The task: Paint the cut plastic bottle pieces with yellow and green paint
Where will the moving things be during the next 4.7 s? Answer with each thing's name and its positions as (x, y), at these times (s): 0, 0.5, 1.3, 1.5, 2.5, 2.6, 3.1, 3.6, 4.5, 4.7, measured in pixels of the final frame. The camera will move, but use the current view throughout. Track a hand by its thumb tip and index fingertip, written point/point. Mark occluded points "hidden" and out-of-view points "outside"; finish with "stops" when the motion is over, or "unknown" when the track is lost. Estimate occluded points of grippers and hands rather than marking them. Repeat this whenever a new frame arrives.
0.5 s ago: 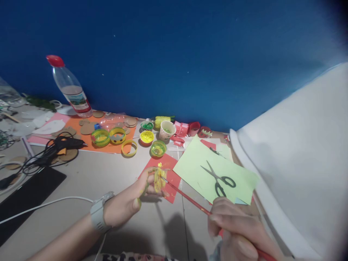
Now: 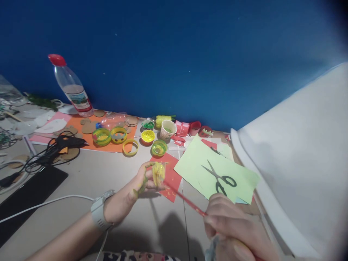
red-handled paintbrush: (201, 212) (205, 220) (212, 219) (214, 218) (220, 207) (218, 216) (225, 208) (231, 210) stops
wide clear plastic bottle ring with yellow paint: (159, 174) (157, 178) (155, 178) (154, 178) (154, 180) (153, 179) (152, 180) (155, 183) (167, 184) (167, 183)
crumpled grey-blue tissue: (213, 250) (220, 253) (231, 255) (234, 254) (238, 250) (240, 252) (239, 250) (250, 255) (246, 252) (246, 252)
left hand: (137, 183)/(156, 163) (113, 168)/(157, 165) (110, 155)/(156, 161) (107, 154)/(156, 160) (107, 145)/(156, 162) (106, 145)/(156, 162) (107, 144)/(155, 162) (109, 146)/(159, 164) (125, 161)/(161, 173) (125, 162)/(163, 170)
right hand: (240, 251)/(212, 226) (259, 245)/(221, 228) (278, 239)/(233, 227) (283, 235)/(237, 224) (282, 231)/(246, 222) (279, 227)/(245, 223) (294, 230)/(255, 224) (311, 239)/(268, 232) (271, 212)/(253, 220) (275, 211)/(259, 224)

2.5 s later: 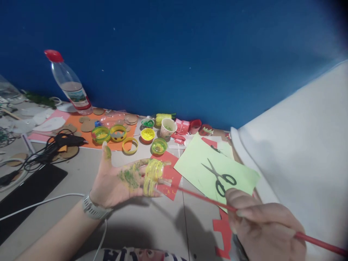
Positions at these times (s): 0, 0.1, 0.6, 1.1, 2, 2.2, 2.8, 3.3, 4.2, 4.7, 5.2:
red-handled paintbrush: (220, 204) (218, 214) (226, 206) (232, 208) (229, 210) (232, 210) (232, 201) (237, 219) (232, 211) stops
wide clear plastic bottle ring with yellow paint: (153, 178) (152, 177) (152, 178) (155, 181) (166, 182) (166, 181) (168, 182) (168, 181) (169, 175) (164, 170) (154, 165)
crumpled grey-blue tissue: (239, 248) (240, 250) (240, 248) (251, 253) (247, 250) (247, 250) (260, 255) outside (258, 255) (256, 260) outside
left hand: (105, 143)/(155, 160) (104, 142)/(156, 159) (105, 142)/(155, 160) (107, 144)/(158, 162) (124, 159)/(160, 171) (124, 160)/(163, 168) (123, 181)/(161, 169) (123, 177)/(160, 169) (132, 169)/(161, 171) (126, 165)/(155, 166) (114, 182)/(148, 158)
right hand: (285, 229)/(247, 219) (281, 225)/(246, 220) (297, 227)/(257, 222) (314, 236)/(270, 230) (272, 209)/(254, 217) (277, 209)/(260, 222) (315, 236)/(275, 231) (315, 238)/(280, 236) (295, 228)/(259, 224) unknown

